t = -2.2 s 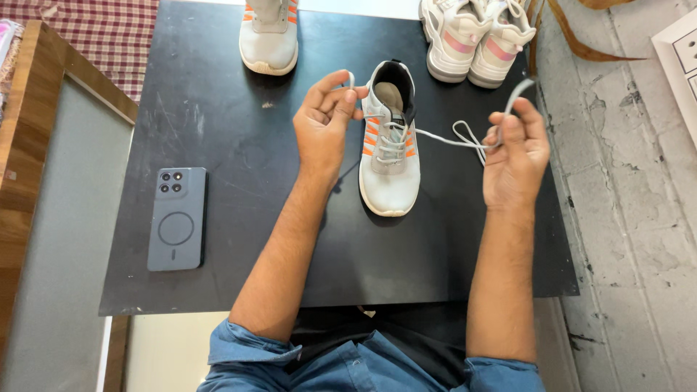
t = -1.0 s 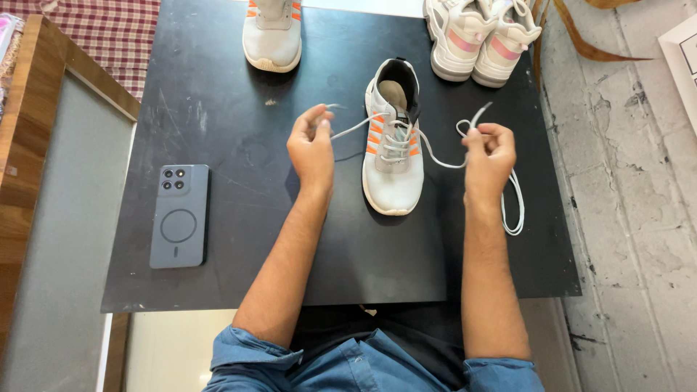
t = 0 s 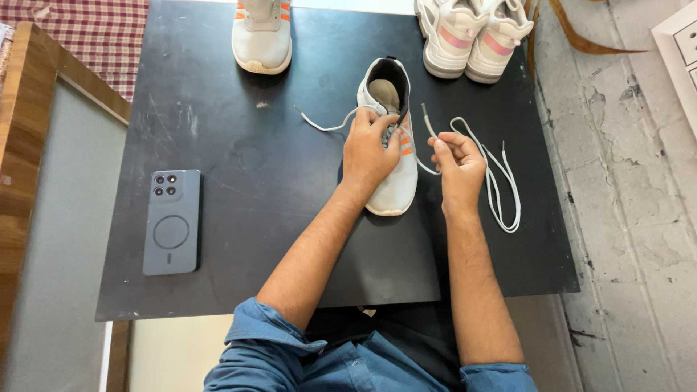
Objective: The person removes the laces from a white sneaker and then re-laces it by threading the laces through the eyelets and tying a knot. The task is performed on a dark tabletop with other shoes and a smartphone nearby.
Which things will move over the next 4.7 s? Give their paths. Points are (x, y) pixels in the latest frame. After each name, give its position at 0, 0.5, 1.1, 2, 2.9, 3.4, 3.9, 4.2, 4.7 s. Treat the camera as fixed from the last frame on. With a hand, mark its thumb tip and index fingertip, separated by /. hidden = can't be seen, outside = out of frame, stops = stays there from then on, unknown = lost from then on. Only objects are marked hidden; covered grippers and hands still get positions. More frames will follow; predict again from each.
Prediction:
white sneaker with orange stripes: (390, 142) (390, 142) (389, 139) (389, 135) (385, 144) (389, 146) (396, 145) (401, 144) (407, 142)
white shoelace threaded in sneaker: (399, 134) (403, 135) (396, 129) (387, 136) (387, 137) (393, 133) (402, 135) (409, 134) (421, 128)
left hand: (399, 133)/(396, 119) (395, 131)/(395, 122) (395, 131)/(395, 121) (346, 138)/(352, 136) (382, 126)/(391, 112) (364, 126)/(379, 111) (377, 121)/(384, 112) (379, 126)/(385, 115) (393, 134)/(389, 120)
right hand: (438, 141)/(439, 134) (427, 138)/(428, 129) (404, 125)/(405, 113) (350, 152)/(346, 138) (388, 133)/(387, 123) (420, 121)/(414, 121) (429, 98)/(423, 112) (441, 84)/(443, 101) (492, 74)/(478, 81)

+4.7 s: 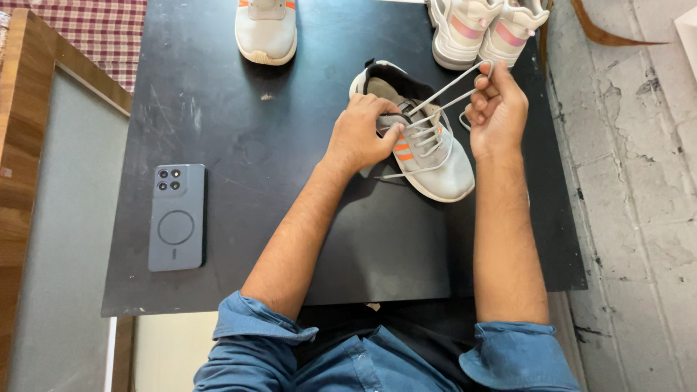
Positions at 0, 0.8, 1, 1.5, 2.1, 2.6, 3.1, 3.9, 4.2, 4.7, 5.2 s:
white shoelace threaded in sneaker: (428, 122) (432, 128) (432, 124) (429, 124) (428, 134) (427, 134) (428, 137) (435, 129) (436, 129) (431, 128) (430, 129)
left hand: (399, 128)/(396, 114) (429, 97)/(439, 89) (424, 97)/(426, 99) (413, 89)/(407, 74) (412, 103)/(408, 98) (419, 113)/(415, 110) (423, 112)/(418, 111) (415, 109)/(410, 109) (414, 114)/(407, 114) (404, 139)/(404, 119) (393, 134)/(406, 103)
right hand: (503, 66)/(488, 73) (446, 72)/(418, 70) (460, 65)/(443, 66) (453, 84)/(445, 78) (436, 101)/(440, 90) (432, 109)/(427, 107) (431, 112)/(424, 105) (650, 80)/(640, 70) (673, 76)/(662, 69) (534, 80)/(534, 81) (400, 199)/(399, 178)

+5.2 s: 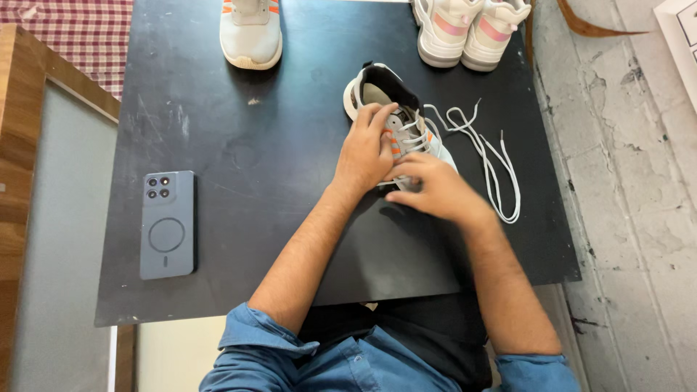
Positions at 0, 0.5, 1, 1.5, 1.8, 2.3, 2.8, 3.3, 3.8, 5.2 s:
white sneaker with orange stripes: (404, 138) (405, 139) (405, 141) (404, 142) (405, 142) (403, 142) (403, 142) (399, 140) (403, 141) (389, 144)
white shoelace threaded in sneaker: (418, 131) (419, 132) (416, 135) (412, 139) (413, 138) (411, 140) (409, 140) (396, 132) (408, 138) (392, 138)
left hand: (383, 137)/(394, 105) (383, 136)/(392, 118) (389, 138)/(392, 122) (388, 136)/(395, 119) (387, 138)/(393, 121) (385, 138)/(390, 122) (387, 138)/(382, 121) (385, 135)/(383, 127) (348, 129)/(346, 129) (354, 124)/(352, 125)
right hand: (392, 202)/(390, 180) (396, 161)/(395, 153) (427, 119)/(425, 115) (407, 127)/(400, 127) (410, 123)/(402, 126) (400, 125)/(395, 129) (395, 126)/(394, 125) (392, 135)/(386, 130) (423, 120)/(418, 111) (446, 124)/(437, 128)

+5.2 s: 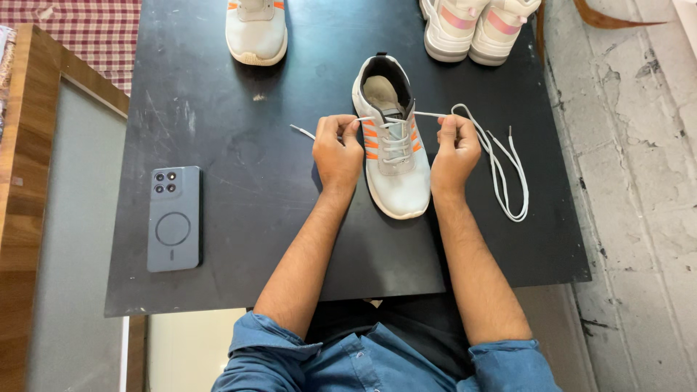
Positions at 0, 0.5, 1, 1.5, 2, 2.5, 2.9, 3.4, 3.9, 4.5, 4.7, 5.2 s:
white sneaker with orange stripes: (391, 139) (388, 144) (387, 146) (388, 164) stops
white shoelace threaded in sneaker: (394, 134) (391, 138) (390, 139) (392, 149) (391, 141) (390, 145) (390, 141) (394, 148) (395, 152) (391, 150) stops
left hand: (354, 120)/(352, 121) (371, 127)/(363, 130) (377, 123)/(373, 129) (375, 126)/(386, 120) (385, 136)/(400, 116) (394, 136)/(404, 120) (398, 136)/(381, 129) (397, 145)/(394, 139) (398, 141)/(398, 135) (358, 148)/(353, 138) (342, 147)/(338, 139) (314, 137)/(310, 141)
right hand: (449, 119)/(440, 123) (441, 121)/(439, 131) (452, 128)/(438, 131) (464, 133)/(432, 123) (403, 125)/(401, 109) (394, 143)/(390, 140) (401, 143)/(395, 138) (407, 135)/(409, 128) (401, 139)/(404, 128) (449, 137)/(437, 136) (451, 137)/(438, 139) (463, 129)/(448, 137)

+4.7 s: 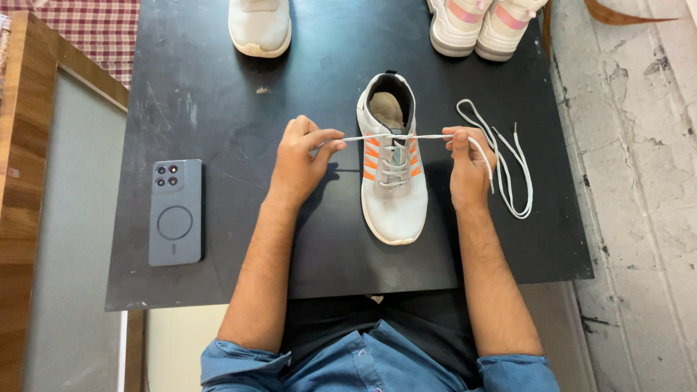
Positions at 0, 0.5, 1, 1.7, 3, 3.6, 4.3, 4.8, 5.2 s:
left hand: (343, 143)/(339, 135) (314, 132)/(310, 136) (307, 134)/(302, 140) (338, 151)/(332, 150) (357, 145)/(355, 143) (363, 146)/(360, 145) (323, 135)/(336, 150) (349, 150)/(362, 145) (360, 154)/(368, 146)
right hand: (458, 133)/(445, 135) (472, 123)/(455, 132) (483, 125)/(465, 134) (462, 129)/(455, 145) (413, 152)/(419, 143) (426, 147)/(429, 153) (475, 143)/(460, 153) (459, 147)/(442, 155) (438, 149)/(419, 152)

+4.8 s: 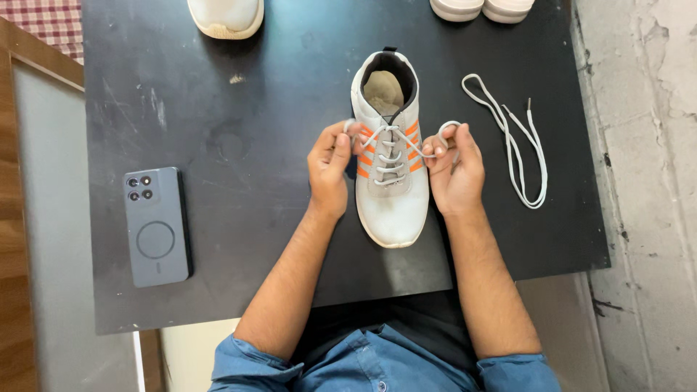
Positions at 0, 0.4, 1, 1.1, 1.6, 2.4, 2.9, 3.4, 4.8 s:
white shoelace threaded in sneaker: (390, 143) (388, 145) (388, 143) (387, 142) (392, 143) (396, 144) (394, 150) (393, 154) (384, 89)
left hand: (342, 138)/(357, 130) (355, 144)/(364, 133) (355, 141)/(355, 131) (345, 139)/(329, 132) (378, 147)/(367, 124) (374, 146)/(370, 147) (375, 149)/(373, 150) (372, 151)/(371, 151) (360, 76)/(375, 67)
right hand: (468, 127)/(448, 138) (444, 131)/(423, 134) (405, 154)/(417, 145) (408, 150)/(417, 145) (420, 147)/(425, 140) (444, 142)/(432, 159) (427, 148)/(416, 160) (419, 150)/(411, 158) (453, 75)/(430, 82)

